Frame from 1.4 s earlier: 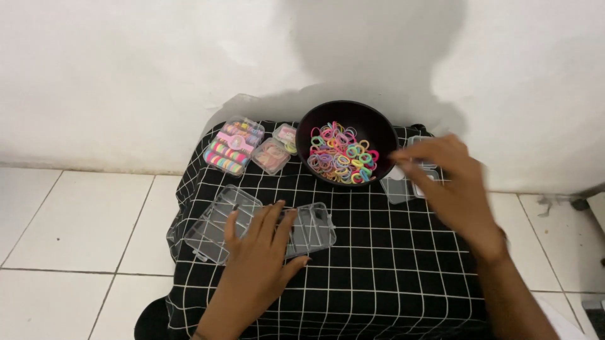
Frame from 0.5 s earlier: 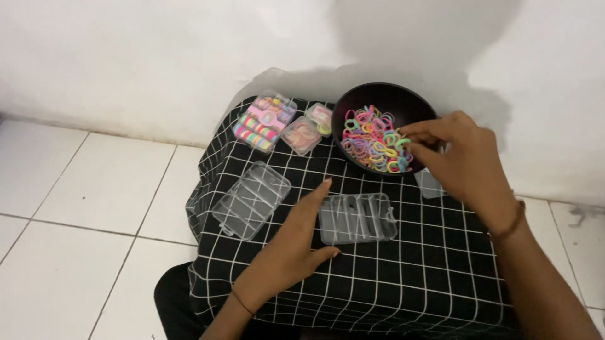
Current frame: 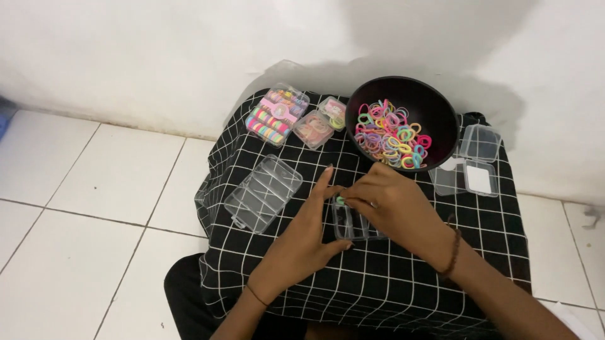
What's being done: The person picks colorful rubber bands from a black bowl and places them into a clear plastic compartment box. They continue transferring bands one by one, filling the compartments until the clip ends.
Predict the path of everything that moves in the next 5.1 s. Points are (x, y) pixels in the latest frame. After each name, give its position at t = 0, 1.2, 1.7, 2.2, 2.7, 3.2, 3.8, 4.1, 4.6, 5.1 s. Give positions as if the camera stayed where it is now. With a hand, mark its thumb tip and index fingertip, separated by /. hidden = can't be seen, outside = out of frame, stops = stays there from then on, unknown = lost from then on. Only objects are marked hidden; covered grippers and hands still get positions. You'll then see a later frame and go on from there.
peach rubber band: hidden hidden hidden hidden (410, 134) (409, 131) (339, 205) (338, 204) stops
left hand: (351, 245)/(339, 180) (350, 245)/(325, 165) (351, 247)/(325, 165) (350, 246)/(324, 165) stops
right hand: (347, 203)/(343, 197) (344, 203)/(341, 196) (421, 133)/(414, 126) (414, 128)/(412, 119) (425, 135)/(420, 132) (419, 134)/(412, 125) (343, 208)/(341, 204) (341, 206)/(339, 202) (342, 200)/(339, 196) (349, 200)/(347, 190)

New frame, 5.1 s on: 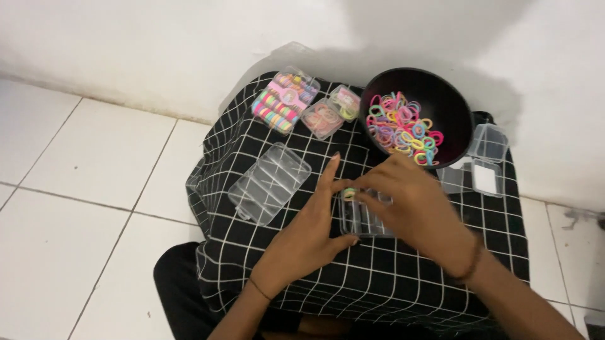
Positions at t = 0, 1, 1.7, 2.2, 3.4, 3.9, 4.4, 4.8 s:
blue rubber band: hidden (381, 160) (347, 199) hidden (347, 211) stops
right hand: (358, 195)/(357, 185) (382, 167)/(388, 158) (347, 202)/(350, 196) (351, 196)/(353, 198) (353, 209)/(356, 201) (355, 203)/(354, 199) (351, 197)/(361, 194) (354, 198)/(362, 195)

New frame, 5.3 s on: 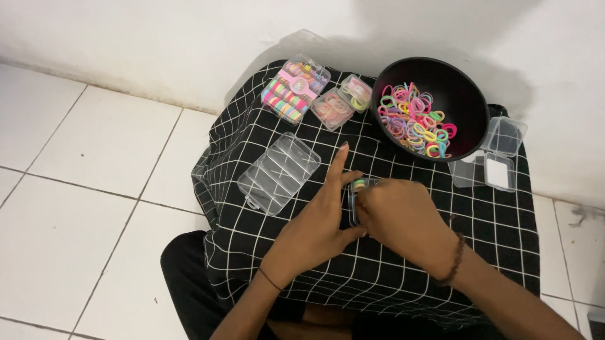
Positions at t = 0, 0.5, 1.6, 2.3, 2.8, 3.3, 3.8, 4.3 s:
green rubber band: (358, 182) (358, 182) hidden (332, 189) stops
peach rubber band: (359, 187) (359, 187) hidden (341, 189) (335, 188) stops
blue rubber band: (371, 189) (384, 176) (401, 190) (357, 188) (353, 186) (355, 192) (358, 185) (365, 182)
left hand: (367, 234)/(341, 146) (367, 235)/(341, 145) (354, 217)/(359, 200) (332, 197)/(334, 193) (327, 195)/(329, 192) stops
right hand: (366, 208)/(378, 215) (389, 187)/(387, 184) (401, 194)/(397, 184) (365, 188)/(360, 185) (359, 187)/(359, 184) (360, 191)/(361, 186) (362, 194)/(367, 193) (368, 191)/(364, 178)

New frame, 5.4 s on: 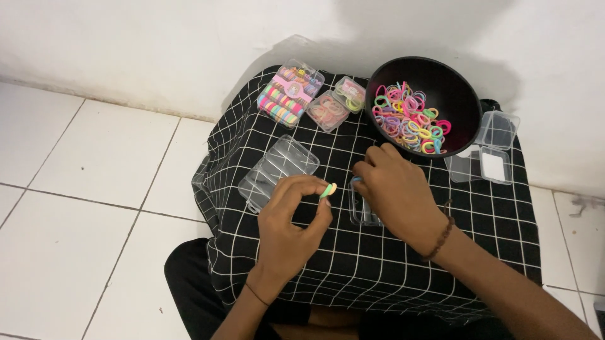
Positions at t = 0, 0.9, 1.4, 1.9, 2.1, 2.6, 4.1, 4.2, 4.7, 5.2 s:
green rubber band: (327, 191) (350, 196) (337, 188) (334, 187) (335, 187) (342, 190) (367, 180) (375, 176) (367, 190) (364, 187)
peach rubber band: (333, 189) (357, 195) (360, 188) (357, 184) (356, 182) (360, 185) stops
left hand: (325, 196)/(327, 194) (348, 204)/(351, 196) (335, 197)/(338, 189) (333, 195)/(337, 189) (333, 196)/(337, 190) (341, 199)/(342, 191) (370, 235)/(352, 162) stops
right hand: (359, 185)/(361, 177) (361, 200)/(354, 190) (362, 187)/(363, 182) (357, 187)/(360, 185) (357, 184)/(360, 181) (361, 189)/(359, 181) (377, 183)/(371, 173) (385, 174)/(374, 163) (369, 190)/(363, 184) (363, 196)/(358, 185)

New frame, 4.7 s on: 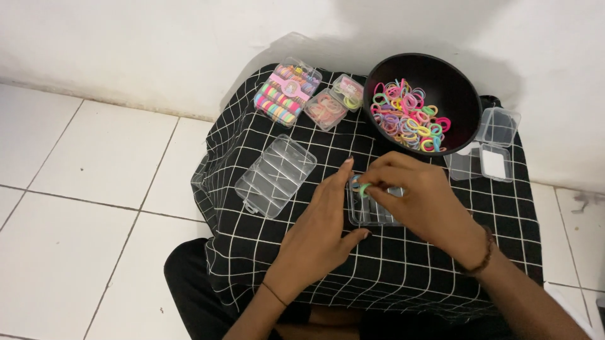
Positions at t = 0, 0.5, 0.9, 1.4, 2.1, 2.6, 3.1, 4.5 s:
pink rubber band: hidden hidden hidden hidden hidden (414, 118) (389, 141) (359, 194)
right hand: (366, 190)/(361, 184) (361, 195)/(356, 185) (362, 191)/(357, 186) (365, 186)/(355, 177) (409, 150)/(413, 144) (419, 121)/(416, 114) (396, 142)/(392, 141) (362, 194)/(350, 182)

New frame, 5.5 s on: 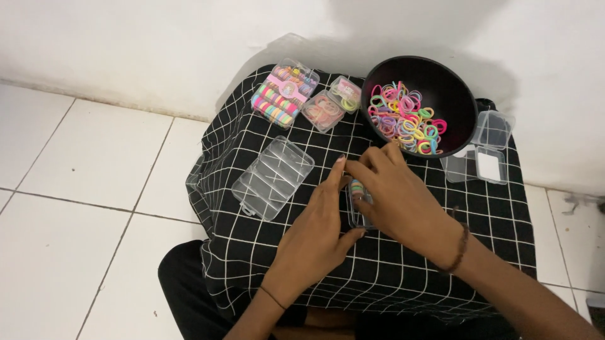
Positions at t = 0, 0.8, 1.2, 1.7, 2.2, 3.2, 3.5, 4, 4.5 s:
yellow rubber band: hidden (419, 126) (366, 185) (359, 198) (355, 196) (360, 198) stops
left hand: (365, 231)/(339, 157) (364, 230)/(344, 169) (364, 231)/(336, 156) (365, 231)/(337, 158) (365, 231)/(337, 158) (367, 231)/(346, 171) (367, 232)/(341, 165) (366, 232)/(335, 158) (366, 231)/(334, 158)
right hand: (359, 198)/(348, 174) (427, 129)/(424, 123) (367, 184)/(372, 182) (355, 200)/(356, 193) (358, 194)/(349, 189) (419, 129)/(409, 99) (396, 140)/(387, 110) (427, 107)/(422, 86) (437, 119)/(434, 107)

